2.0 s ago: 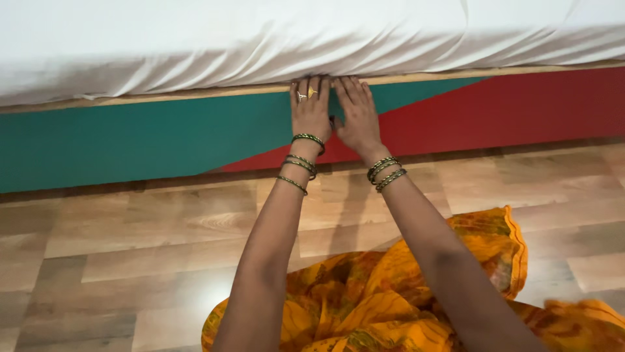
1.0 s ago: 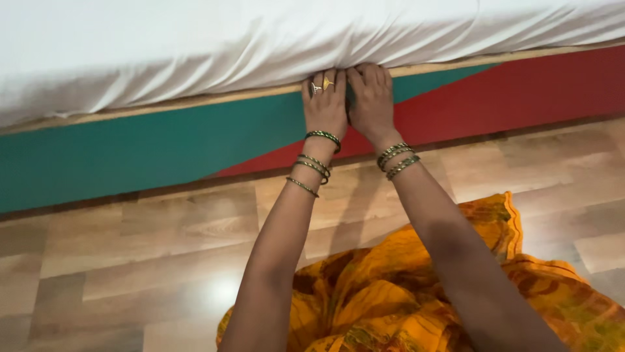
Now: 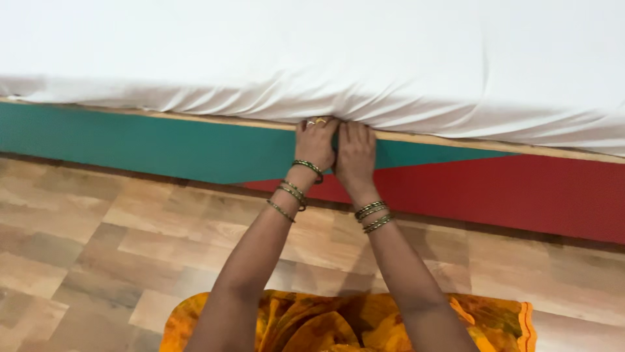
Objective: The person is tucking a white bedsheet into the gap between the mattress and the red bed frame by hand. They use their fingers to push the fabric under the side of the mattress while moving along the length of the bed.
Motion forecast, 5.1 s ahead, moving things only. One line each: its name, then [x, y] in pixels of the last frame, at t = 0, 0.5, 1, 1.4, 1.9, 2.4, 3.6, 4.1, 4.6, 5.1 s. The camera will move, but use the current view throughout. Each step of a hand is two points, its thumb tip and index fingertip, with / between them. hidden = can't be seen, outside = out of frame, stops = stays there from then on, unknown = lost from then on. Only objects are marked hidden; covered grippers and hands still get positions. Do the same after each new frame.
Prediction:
white bedsheet: [317, 61] [326, 71] [330, 66] [319, 67] [317, 79] [328, 78] [327, 78] [363, 74] [336, 72] [329, 80]
left hand: [328, 139]/[337, 120] [330, 144]/[332, 120] [322, 152]/[326, 126] [331, 141]/[333, 127] [328, 147]/[329, 120] [321, 148]/[322, 122] [324, 159]/[325, 126] [325, 140]/[330, 125] [327, 156]/[331, 122] [328, 156]/[332, 127]
right hand: [338, 149]/[345, 124] [335, 154]/[340, 124] [334, 160]/[334, 129] [331, 155]/[337, 129] [333, 156]/[338, 123] [330, 155]/[329, 125] [334, 164]/[336, 129] [337, 159]/[337, 129] [340, 162]/[340, 124] [337, 156]/[340, 130]

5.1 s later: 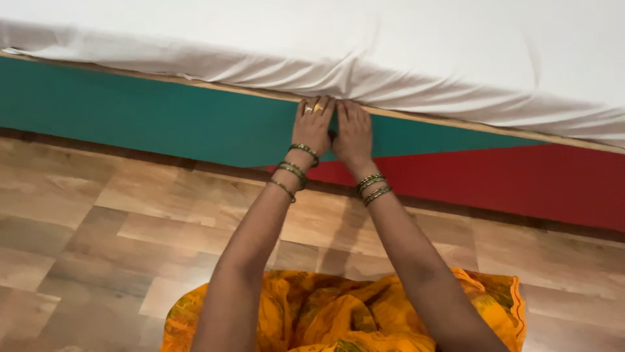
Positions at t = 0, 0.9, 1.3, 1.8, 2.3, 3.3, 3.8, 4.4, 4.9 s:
white bedsheet: [332, 49] [328, 60] [343, 61] [345, 70] [351, 53] [366, 54] [356, 58] stops
left hand: [327, 130]/[332, 100] [336, 129]/[340, 96] [335, 132]/[338, 98] [335, 117]/[337, 104] [329, 125]/[333, 93] [338, 119]/[344, 99] [350, 123]/[361, 103] [352, 103]/[353, 95] [345, 122]/[352, 95]
right hand: [336, 130]/[340, 102] [342, 131]/[345, 99] [343, 133]/[344, 103] [341, 130]/[343, 104] [339, 142]/[343, 108] [352, 132]/[358, 99] [365, 126]/[369, 102] [359, 112]/[361, 95] [357, 119]/[362, 95]

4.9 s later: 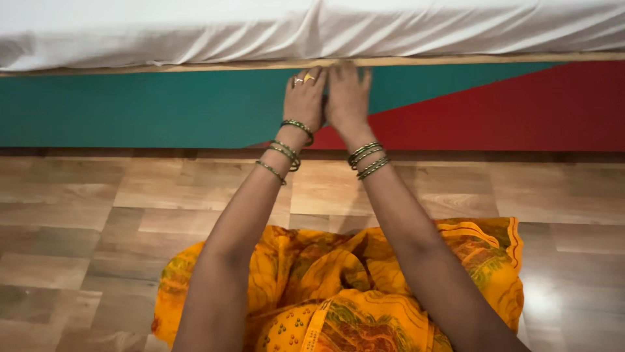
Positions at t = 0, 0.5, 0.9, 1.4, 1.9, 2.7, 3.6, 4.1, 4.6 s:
white bedsheet: [317, 27] [299, 35] [298, 41] [322, 19] [311, 38] [329, 33] [360, 25] [355, 42] [333, 34]
left hand: [320, 97]/[323, 66] [320, 94]/[322, 73] [321, 91]/[323, 69] [317, 105]/[319, 67] [308, 94]/[314, 78] [308, 107]/[305, 72] [323, 88]/[323, 72] [317, 107]/[324, 72] [318, 107]/[323, 80]
right hand: [334, 92]/[334, 65] [328, 99]/[329, 72] [327, 91]/[327, 69] [322, 106]/[326, 73] [317, 100]/[315, 76] [321, 114]/[323, 77] [329, 97]/[331, 71] [336, 115]/[339, 75] [330, 107]/[332, 79]

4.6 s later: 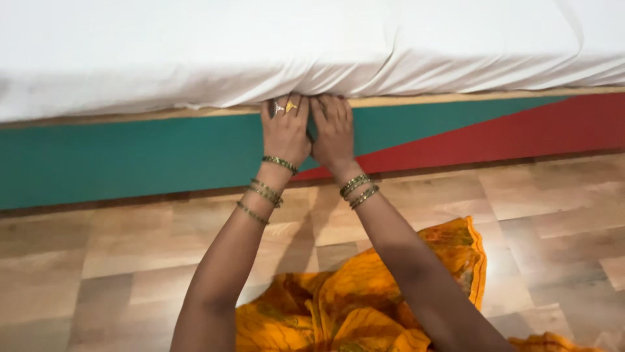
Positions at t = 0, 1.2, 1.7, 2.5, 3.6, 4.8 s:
white bedsheet: [312, 47] [316, 51] [307, 65] [303, 62] [302, 71] [306, 62]
left hand: [300, 128]/[304, 99] [292, 125]/[292, 98] [296, 119]/[293, 106] [290, 128]/[288, 99] [286, 133]/[288, 94] [296, 127]/[297, 93]
right hand: [311, 127]/[314, 97] [303, 122]/[300, 94] [301, 132]/[301, 103] [300, 131]/[299, 100] [312, 127]/[316, 95] [308, 119]/[305, 91]

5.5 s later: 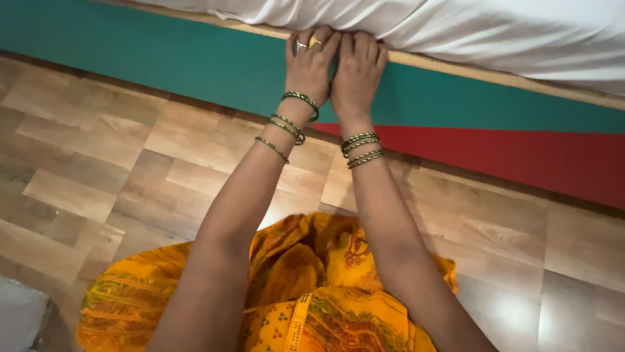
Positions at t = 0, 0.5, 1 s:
white bedsheet: [376, 18] [345, 9] [349, 33]
left hand: [330, 62]/[337, 31] [338, 69]/[347, 35] [335, 69]/[347, 39]
right hand: [341, 52]/[344, 37] [353, 62]/[357, 38] [349, 58]/[358, 41]

